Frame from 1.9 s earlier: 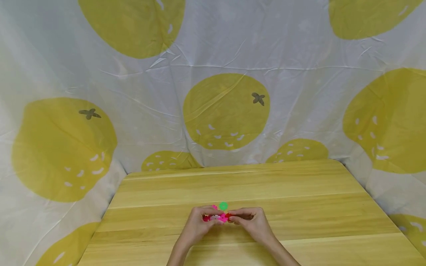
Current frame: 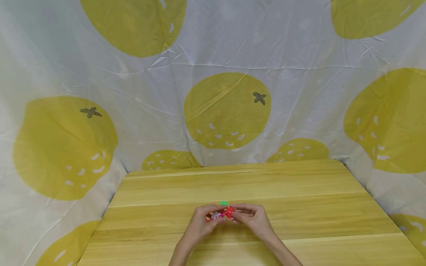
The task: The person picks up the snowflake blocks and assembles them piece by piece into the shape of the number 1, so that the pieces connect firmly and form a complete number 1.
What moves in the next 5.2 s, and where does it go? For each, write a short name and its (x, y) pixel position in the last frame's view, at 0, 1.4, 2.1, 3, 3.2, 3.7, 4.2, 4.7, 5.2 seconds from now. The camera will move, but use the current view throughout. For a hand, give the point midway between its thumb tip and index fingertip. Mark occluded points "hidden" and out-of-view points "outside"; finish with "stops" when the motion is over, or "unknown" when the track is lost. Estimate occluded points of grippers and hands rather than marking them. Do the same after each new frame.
multicolored snowflake block chain: (211, 217) (200, 213) (200, 214) (203, 217) (203, 216) (207, 218) stops
red snowflake block: (230, 212) (215, 210) (216, 211) (217, 215) (219, 216) (223, 217) (223, 216) (223, 218) (223, 220)
green snowflake block: (224, 204) (224, 204) (224, 205) (229, 217) (232, 218) (232, 216) (231, 214) (231, 215) (230, 218)
left hand: (223, 215) (210, 212) (210, 213) (213, 217) (215, 217) (219, 219) stops
right hand: (228, 211) (227, 210) (220, 205) (225, 218) (227, 219) (227, 215) (227, 213) (227, 215) (226, 218)

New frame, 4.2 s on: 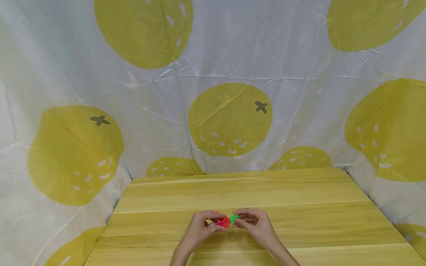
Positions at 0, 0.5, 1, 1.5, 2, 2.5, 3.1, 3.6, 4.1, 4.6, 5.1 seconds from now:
multicolored snowflake block chain: (210, 223) (210, 223) (211, 225) (211, 225) (215, 225) (216, 224) (215, 224) (203, 220) stops
red snowflake block: (226, 222) (226, 224) (226, 226) (226, 226) (227, 223) (226, 220) (225, 221) (212, 217) (207, 218) stops
green snowflake block: (234, 219) (233, 221) (233, 223) (232, 223) (234, 220) (233, 218) (232, 220) (219, 218) stops
pink snowflake block: (223, 222) (223, 222) (223, 222) (223, 222) (223, 222) (223, 222) (223, 222) (223, 222) (223, 222) (222, 223) (225, 231)
left hand: (222, 224) (222, 225) (222, 227) (223, 227) (225, 225) (226, 222) (227, 222) (215, 219) (210, 219) stops
right hand: (230, 219) (230, 221) (229, 224) (229, 224) (231, 220) (231, 218) (230, 219) (230, 219) (222, 222) (216, 226) (219, 235)

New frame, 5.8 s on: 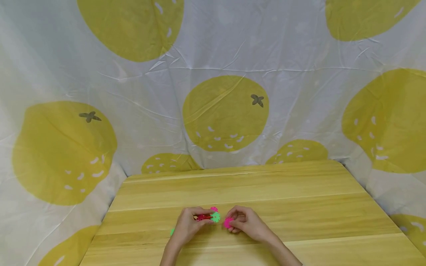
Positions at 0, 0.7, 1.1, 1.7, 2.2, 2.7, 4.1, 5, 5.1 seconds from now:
left hand: (210, 219) (215, 220) (216, 220) (216, 220) (216, 220) (217, 221) (218, 223) (219, 219) (218, 219)

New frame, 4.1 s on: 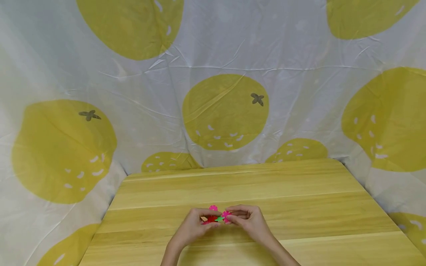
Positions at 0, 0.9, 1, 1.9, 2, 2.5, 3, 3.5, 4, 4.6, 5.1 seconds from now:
multicolored snowflake block chain: (206, 221) (206, 219) (205, 219) (188, 215) (187, 215) (187, 215) (187, 215) (195, 218) (199, 218) stops
red snowflake block: (211, 219) (209, 218) (207, 218) (191, 213) (191, 213) (190, 213) (191, 214) (198, 216) (202, 217) stops
green snowflake block: (219, 219) (217, 217) (215, 218) (199, 211) (199, 211) (197, 212) (198, 214) (205, 216) (210, 217) stops
pink snowflake block: (226, 216) (225, 217) (223, 216) (206, 210) (207, 210) (205, 211) (205, 211) (212, 215) (218, 216) stops
pink snowflake block: (214, 208) (214, 208) (214, 208) (214, 208) (214, 208) (213, 208) (217, 213) (225, 215) (229, 213) stops
left hand: (218, 221) (219, 218) (218, 217) (201, 211) (201, 211) (201, 212) (201, 213) (208, 216) (214, 218) stops
right hand: (222, 215) (222, 214) (222, 214) (210, 208) (209, 208) (207, 210) (211, 215) (218, 215) (224, 214) stops

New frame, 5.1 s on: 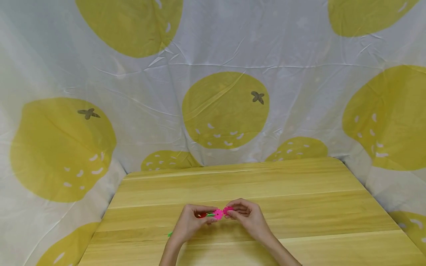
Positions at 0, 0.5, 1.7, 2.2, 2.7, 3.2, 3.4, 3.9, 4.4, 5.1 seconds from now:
multicolored snowflake block chain: (199, 216) (200, 217) (201, 217) (201, 217) (208, 224) (206, 226) (206, 227) (211, 221) (219, 221) (223, 221)
red snowflake block: (202, 215) (203, 216) (203, 216) (207, 220) (212, 223) (212, 222) (213, 222) (214, 211) (221, 211) (224, 210)
green snowflake block: (210, 215) (211, 216) (212, 217) (213, 216) (216, 215) (218, 215) (219, 214) (216, 203) (221, 202) (224, 203)
pink snowflake block: (218, 214) (219, 215) (220, 216) (221, 216) (223, 214) (224, 212) (226, 211) (219, 196) (222, 194) (225, 195)
pink snowflake block: (228, 211) (226, 212) (226, 214) (227, 214) (229, 211) (230, 208) (232, 206) (222, 189) (223, 187) (226, 187)
left hand: (213, 216) (214, 217) (215, 218) (216, 218) (216, 214) (214, 212) (215, 212) (211, 201) (216, 200) (218, 203)
right hand: (223, 211) (222, 213) (221, 215) (221, 216) (224, 212) (226, 210) (226, 207) (226, 201) (219, 205) (223, 204)

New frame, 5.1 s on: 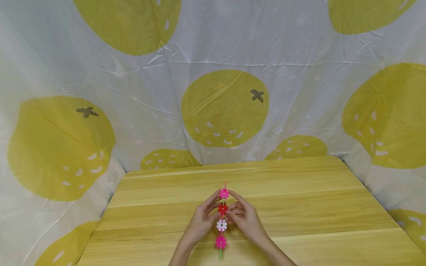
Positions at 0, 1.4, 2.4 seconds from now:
multicolored snowflake block chain: (222, 220) (230, 223) (231, 224)
left hand: (217, 202) (222, 211) (223, 213)

